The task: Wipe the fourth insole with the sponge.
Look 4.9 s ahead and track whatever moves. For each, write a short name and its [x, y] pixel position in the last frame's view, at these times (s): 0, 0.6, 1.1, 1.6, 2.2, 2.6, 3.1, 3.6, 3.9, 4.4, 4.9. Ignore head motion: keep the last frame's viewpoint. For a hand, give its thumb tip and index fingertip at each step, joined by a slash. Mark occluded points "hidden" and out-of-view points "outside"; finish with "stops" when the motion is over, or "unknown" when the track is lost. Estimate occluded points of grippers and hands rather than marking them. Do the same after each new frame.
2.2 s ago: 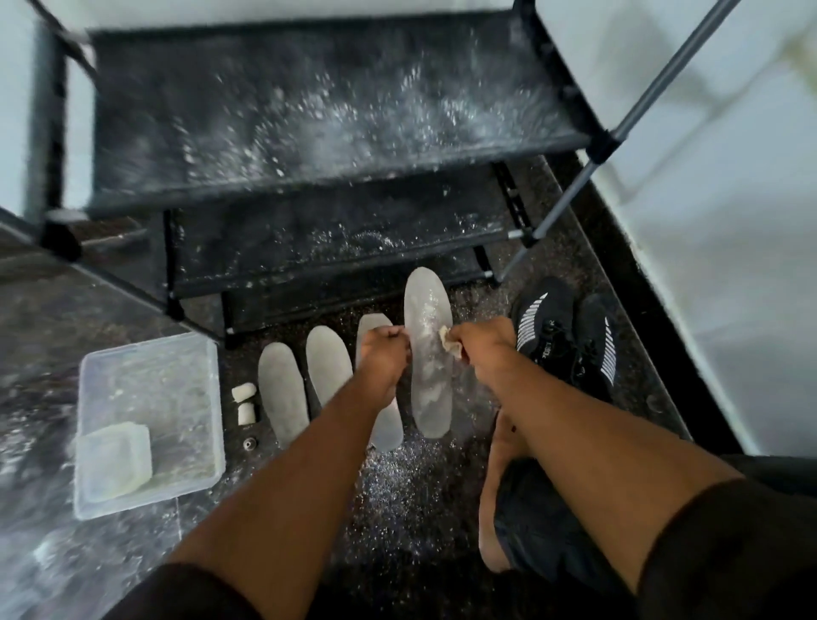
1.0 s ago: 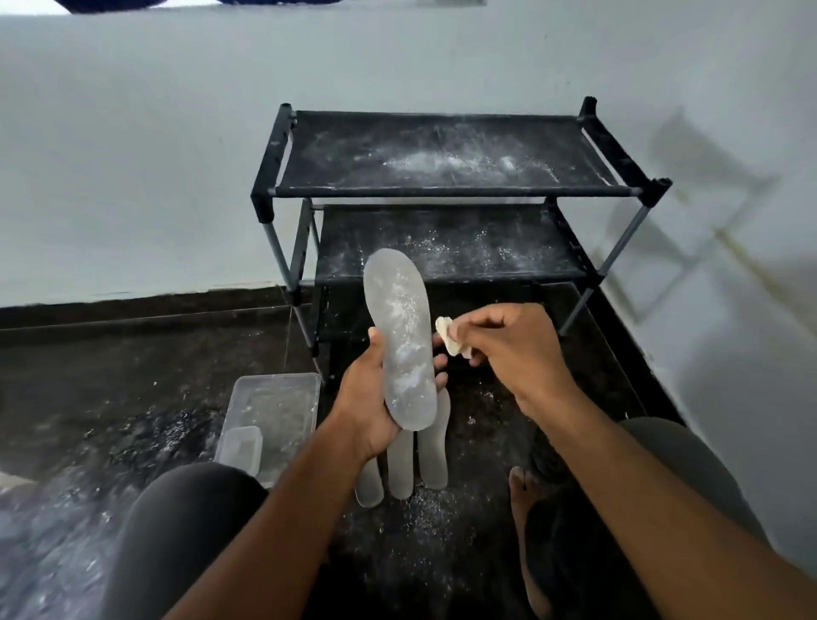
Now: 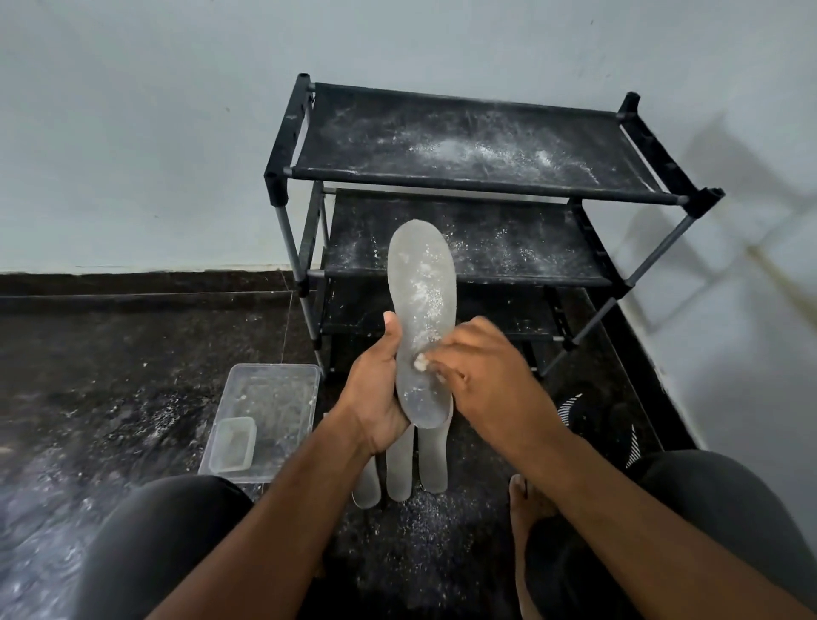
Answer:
grey shoe insole: [423, 323] [433, 317] [449, 328] [456, 337] [460, 343] [468, 359] [465, 356] [461, 352] [466, 354] [473, 364] [470, 380]
small cream sponge: [421, 363] [428, 381] [433, 442] [471, 367] [454, 410] [477, 380] [463, 426] [454, 405] [456, 391] [494, 346] [482, 386]
left hand: [397, 317]/[444, 327] [409, 322]/[462, 335] [424, 327]/[471, 344] [441, 336]/[470, 347] [450, 346]/[480, 357] [458, 352]/[486, 367] [451, 347]/[479, 366] [447, 344]/[473, 362] [456, 351]/[478, 358] [462, 361]/[483, 365] [467, 367]/[485, 377]
right hand: [431, 371]/[423, 370] [436, 383]/[433, 380] [433, 439]/[432, 435] [472, 367]/[470, 362] [452, 411]/[455, 409] [477, 382]/[477, 378] [465, 416]/[459, 419] [453, 412]/[454, 411] [458, 392]/[454, 388] [498, 350]/[499, 345] [485, 390]/[480, 384]

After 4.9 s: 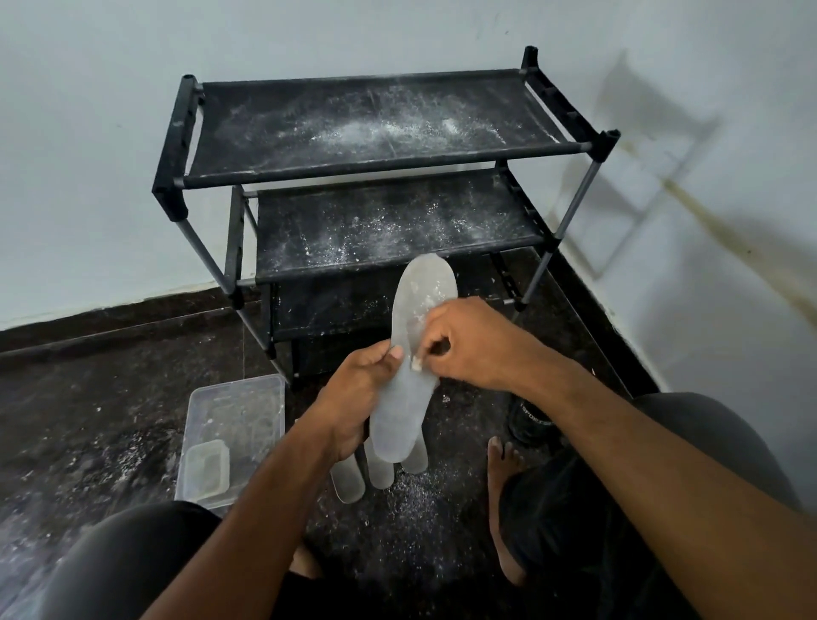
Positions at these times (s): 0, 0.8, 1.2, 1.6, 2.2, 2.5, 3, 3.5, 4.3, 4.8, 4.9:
grey shoe insole: [408, 359] [410, 356] [413, 358] [409, 365] [407, 356] [408, 362] [404, 367] [408, 364] [405, 376] stops
small cream sponge: [417, 363] [426, 334] [413, 344] [410, 352] [418, 329] [417, 323] [393, 345] [433, 296] [424, 300] [436, 295] [442, 286]
left hand: [402, 348]/[424, 354] [390, 388]/[424, 360] [397, 387]/[429, 363] [402, 368]/[425, 357] [396, 364]/[421, 341] [403, 364]/[424, 344] [402, 349]/[421, 349] [403, 354]/[421, 339] [400, 368]/[419, 332] [402, 371]/[423, 327] [401, 370]/[419, 325]
right hand: [420, 366]/[415, 362] [429, 336]/[425, 337] [416, 346]/[412, 348] [418, 347]/[409, 348] [426, 323]/[419, 319] [420, 325]/[416, 323] [404, 354]/[400, 352] [439, 298]/[436, 294] [435, 306]/[428, 306] [438, 303]/[434, 304] [450, 293]/[447, 294]

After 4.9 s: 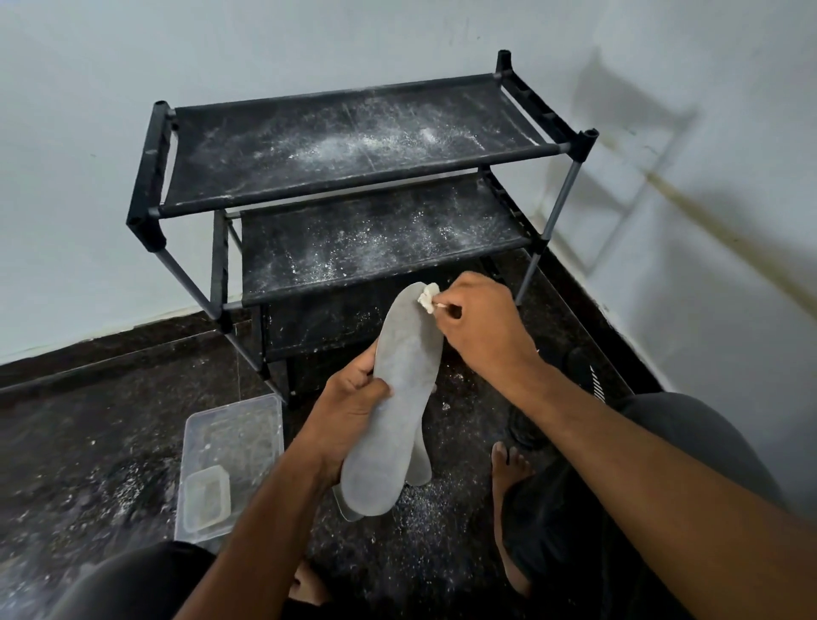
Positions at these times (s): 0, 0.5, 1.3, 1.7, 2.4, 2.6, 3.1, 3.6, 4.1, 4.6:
grey shoe insole: [400, 399] [394, 392] [400, 392] [398, 396] [377, 383] [363, 371] [370, 371] [367, 375] [377, 380] [376, 378]
small cream sponge: [429, 298] [378, 352] [405, 332] [396, 325] [375, 355] [354, 388] [362, 371] [356, 392] [370, 352] [379, 340]
left hand: [393, 387]/[409, 339] [388, 386]/[410, 353] [398, 381]/[413, 341] [392, 384]/[411, 346] [361, 346]/[388, 354] [353, 347]/[378, 344] stops
right hand: [437, 305]/[435, 306] [395, 358]/[374, 330] [411, 326]/[405, 322] [407, 318]/[403, 313] [379, 365]/[378, 368] [363, 400]/[360, 400] [366, 378]/[366, 380] [360, 386]/[360, 393] [379, 357]/[378, 363] [385, 350]/[384, 354]

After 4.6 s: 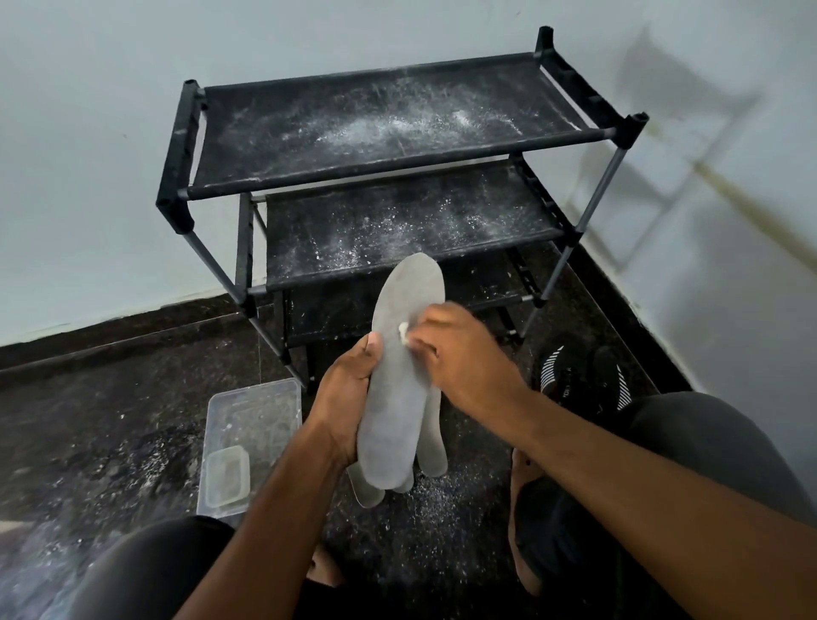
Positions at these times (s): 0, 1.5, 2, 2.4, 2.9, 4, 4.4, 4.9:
grey shoe insole: [400, 371] [408, 401] [414, 410] [412, 405] [411, 413] [411, 411] stops
small cream sponge: [405, 332] [408, 319] [398, 320] [402, 319] [404, 308] [421, 292] [420, 291] [406, 311]
left hand: [381, 336]/[407, 340] [413, 365]/[424, 341] [425, 375]/[434, 339] [421, 373]/[430, 338] [423, 381]/[431, 331] [424, 378]/[422, 311] stops
right hand: [410, 343]/[409, 346] [417, 321]/[415, 322] [409, 327]/[410, 328] [411, 321]/[414, 323] [412, 314]/[412, 310] [426, 296]/[428, 294] [421, 298]/[423, 296] [409, 313]/[411, 316]

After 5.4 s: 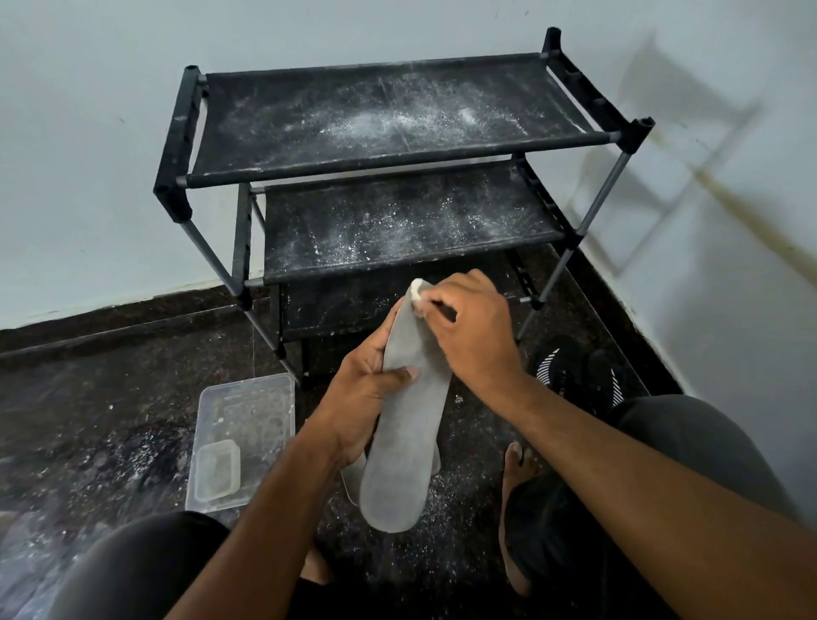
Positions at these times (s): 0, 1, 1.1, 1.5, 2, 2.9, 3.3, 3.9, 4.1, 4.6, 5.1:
grey shoe insole: [411, 404] [400, 381] [393, 382] [387, 377] [389, 381] [388, 366] [360, 366] [363, 337] [371, 336] [354, 322] [347, 330]
small cream sponge: [419, 291] [394, 328] [385, 340] [378, 346] [382, 320] [373, 322] [361, 356] [366, 337] [376, 344] [362, 342] [372, 324]
left hand: [420, 375]/[420, 310] [384, 338]/[401, 328] [376, 330]/[402, 334] [366, 326]/[395, 328] [356, 317]/[410, 329] [347, 312]/[405, 319] [312, 308]/[390, 314] [334, 309]/[387, 317] [350, 315]/[394, 324] [322, 302]/[370, 314] [296, 296]/[354, 311]
right hand: [420, 299]/[422, 299] [401, 331]/[403, 335] [388, 344]/[394, 349] [385, 351]/[388, 351] [389, 326]/[388, 322] [380, 326]/[379, 333] [364, 358]/[366, 368] [380, 347]/[362, 323] [381, 345]/[372, 338] [378, 345]/[362, 341] [380, 324]/[366, 316]

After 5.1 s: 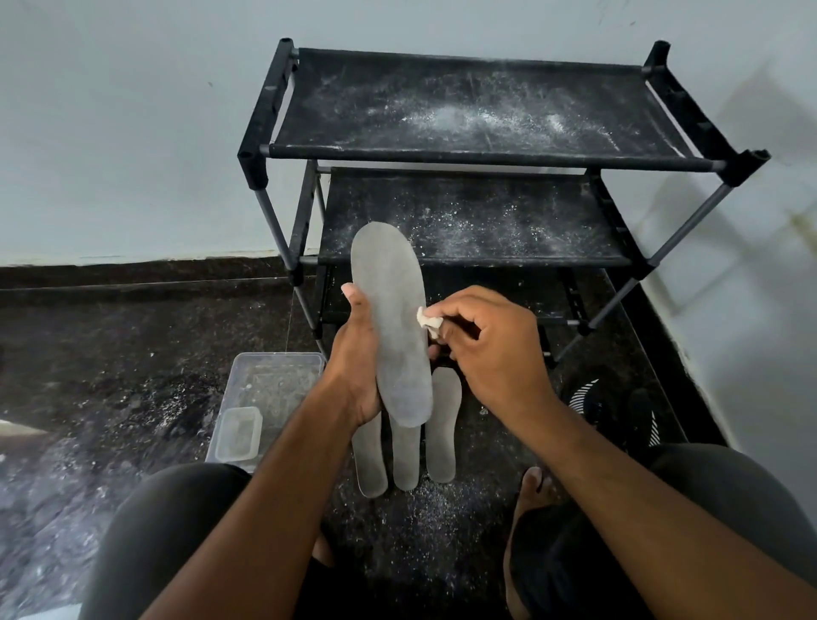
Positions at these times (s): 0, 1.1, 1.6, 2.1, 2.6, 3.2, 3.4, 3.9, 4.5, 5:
grey shoe insole: [397, 323] [416, 294] [404, 292] [395, 282] [406, 283] [437, 336] [423, 365] [430, 382] [437, 399] [438, 397]
small cream sponge: [429, 322] [393, 374] [403, 372] [401, 370] [405, 388] [453, 336] [437, 361] [425, 343] [466, 309] [501, 306]
left hand: [354, 280]/[406, 305] [394, 309]/[441, 308] [388, 301]/[418, 304] [380, 297]/[406, 287] [387, 298]/[423, 295] [420, 309]/[457, 322] [400, 306]/[437, 321] [396, 300]/[447, 325] [413, 305]/[473, 341] [416, 309]/[474, 341]
right hand: [436, 323]/[424, 313] [403, 363]/[389, 367] [411, 377]/[403, 384] [408, 374]/[398, 376] [413, 379]/[403, 386] [459, 335]/[454, 326] [440, 357]/[434, 350] [441, 343]/[432, 339] [466, 304]/[467, 302] [505, 297]/[502, 297]

